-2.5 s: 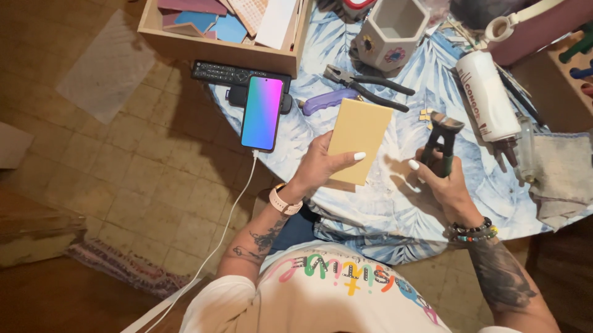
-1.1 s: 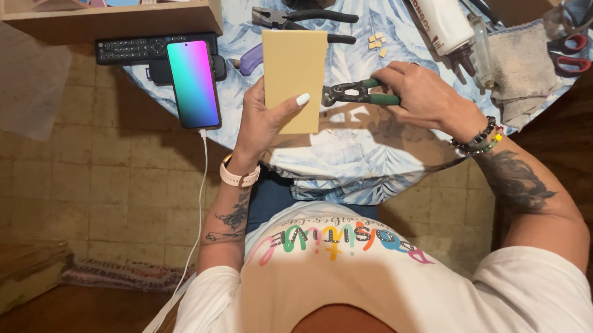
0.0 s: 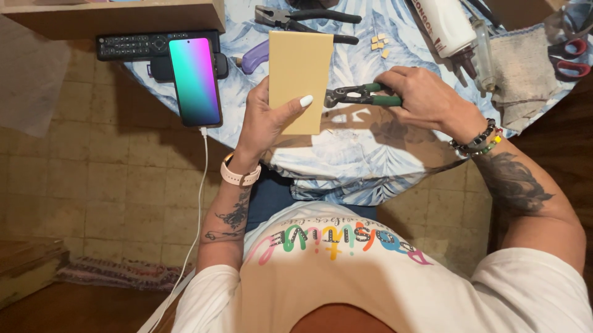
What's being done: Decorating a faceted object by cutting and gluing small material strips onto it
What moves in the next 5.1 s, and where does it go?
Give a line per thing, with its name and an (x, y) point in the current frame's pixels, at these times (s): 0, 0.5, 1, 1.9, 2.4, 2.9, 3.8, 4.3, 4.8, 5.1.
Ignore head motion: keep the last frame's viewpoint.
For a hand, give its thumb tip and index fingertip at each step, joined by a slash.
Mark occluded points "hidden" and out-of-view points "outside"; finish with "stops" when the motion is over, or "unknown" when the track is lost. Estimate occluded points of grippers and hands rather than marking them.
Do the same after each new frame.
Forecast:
yellow rectangular tile: (299, 82) (301, 84) (308, 88) (310, 92) (310, 92) (312, 92) (310, 93) (310, 98) stops
green-handled tile nippers: (365, 95) (368, 98) (375, 91) (376, 91) (376, 91) (376, 92) (375, 94) (383, 83) stops
left hand: (312, 100)/(301, 81) (317, 100)/(305, 82) (315, 105)/(310, 82) (316, 109)/(311, 89) (317, 109)/(312, 88) (317, 108)/(313, 90) (316, 110)/(312, 90) (316, 112)/(312, 91) stops
right hand: (377, 96)/(380, 86) (379, 100)/(387, 94) (390, 94)/(388, 81) (389, 92)/(386, 78) (390, 93)/(387, 82) (389, 93)/(389, 85) (389, 95)/(389, 89) (403, 91)/(395, 74) (404, 87)/(395, 70) (404, 86)/(395, 70)

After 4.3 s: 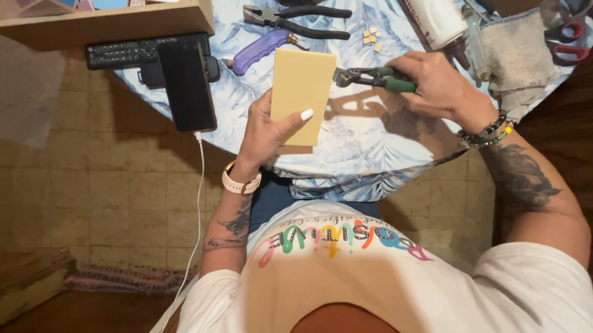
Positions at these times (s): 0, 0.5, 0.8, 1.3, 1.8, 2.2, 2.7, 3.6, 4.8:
yellow rectangular tile: (301, 97) (304, 100) (304, 100) (305, 101) (304, 101) (305, 102) (304, 109) (293, 113) (282, 115)
green-handled tile nippers: (375, 78) (377, 74) (377, 75) (376, 75) (377, 74) (376, 76) (377, 87) (482, 7) outside
left hand: (308, 112)/(303, 90) (309, 115)/(304, 94) (309, 116)/(303, 94) (310, 117)/(304, 94) (310, 118)/(305, 95) (309, 119)/(304, 95) (309, 125)/(305, 102) (298, 123)/(294, 104) (284, 122)/(283, 106)
right hand: (396, 85)/(388, 68) (397, 80)/(387, 64) (397, 80)/(387, 64) (391, 79)/(387, 66) (395, 78)/(390, 69) (395, 79)/(392, 73) (397, 90)/(395, 86) (458, 13)/outside outside

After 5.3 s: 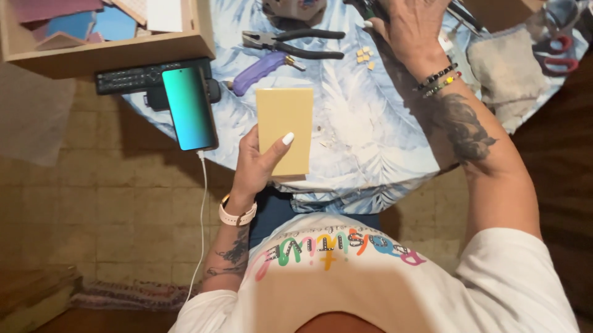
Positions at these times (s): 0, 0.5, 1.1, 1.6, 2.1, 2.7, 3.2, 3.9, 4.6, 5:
yellow rectangular tile: (284, 131) (284, 127) (260, 125) (244, 125) (207, 124) (237, 123) (278, 127) (298, 127) (290, 139) (291, 139)
grey cloth rag: (505, 72) (505, 72) (497, 83) (510, 81) (304, 85) (383, 164) (526, 105) (520, 75) stops
purple glass cutter: (261, 70) (261, 70) (261, 70) (261, 70) (261, 70) (261, 70) (261, 70) (261, 70) (264, 62) (276, 71)
left hand: (289, 138)/(288, 121) (290, 134)/(288, 120) (267, 134)/(263, 118) (253, 134)/(248, 117) (221, 133)/(212, 117) (248, 132)/(240, 115) (284, 133)/(283, 116) (294, 153)/(287, 122) (248, 79)/(244, 69) (266, 98)/(260, 83)

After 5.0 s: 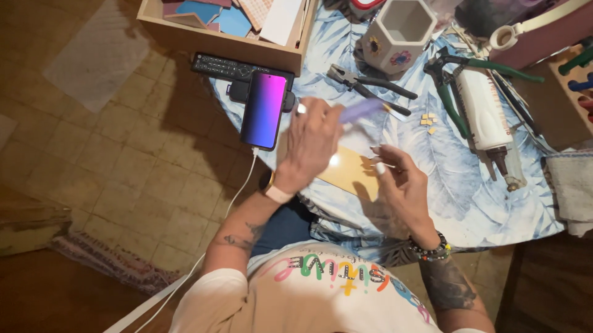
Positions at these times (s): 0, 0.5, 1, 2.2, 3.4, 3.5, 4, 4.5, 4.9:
yellow rectangular tile: (348, 172) (350, 171) (346, 172) (358, 179) (361, 171) stops
purple glass cutter: (359, 111) (446, 184) (425, 198) (444, 203) (417, 201) (424, 201) (434, 200) (432, 198) (416, 207)
left hand: (340, 130)/(341, 116) (361, 206)/(378, 155) (368, 196)/(360, 152) (370, 217)/(372, 161) (397, 219)/(395, 160) (392, 211)/(392, 165) (352, 191)/(333, 145) (357, 197)/(333, 144) (350, 201)/(330, 153)
right hand: (379, 168)/(385, 144) (453, 178)/(435, 171) (434, 189)/(411, 189) (453, 196)/(427, 199) (428, 188)/(412, 184) (433, 190)/(420, 184) (432, 196)/(427, 187) (426, 203)/(427, 194) (416, 215)/(417, 204)

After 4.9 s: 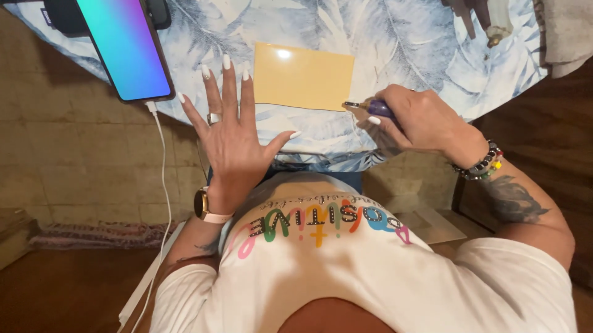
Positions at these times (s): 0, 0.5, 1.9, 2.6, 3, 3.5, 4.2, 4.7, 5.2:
purple glass cutter: (379, 109) (379, 109) (370, 110) (368, 110) (367, 111) (364, 111) (356, 108) (348, 106) (338, 106)
left hand: (298, 129)/(247, 74) (290, 137)/(251, 79) (302, 157)/(250, 85) (300, 161)/(249, 87) (304, 163)/(251, 88) (303, 165)/(251, 89) (295, 169)/(247, 86) (290, 168)/(243, 84) (287, 163)/(242, 85)
right hand: (381, 117)/(381, 101) (380, 118)/(384, 103) (375, 118)/(389, 109) (372, 118)/(387, 108) (371, 118)/(387, 108) (367, 118)/(383, 109) (360, 116)/(374, 106) (353, 116)/(368, 104) (342, 114)/(358, 106)

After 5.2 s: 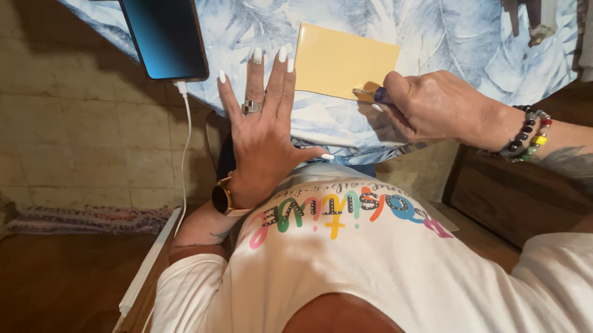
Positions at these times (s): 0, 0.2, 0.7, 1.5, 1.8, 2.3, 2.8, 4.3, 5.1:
yellow rectangular tile: (346, 64) (346, 64) (346, 64) (346, 64) (346, 64) (346, 64) (346, 64) (346, 64) (400, 61)
purple glass cutter: (381, 95) (376, 95) (362, 91) (342, 89) (330, 90) (311, 84) (432, 55) (540, 77) outside
left hand: (338, 154)/(290, 65) (338, 156)/(289, 65) (321, 160)/(288, 67) (319, 161)/(286, 67) (318, 157)/(288, 69) (322, 156)/(290, 67) (323, 150)/(294, 67) (325, 104)/(343, 15) (462, 118)/outside
right hand: (384, 104)/(402, 97) (384, 104)/(398, 95) (371, 103)/(389, 93) (359, 101)/(371, 91) (347, 100)/(364, 88) (332, 95)/(344, 82) (417, 51)/(410, 27) (515, 22)/outside outside

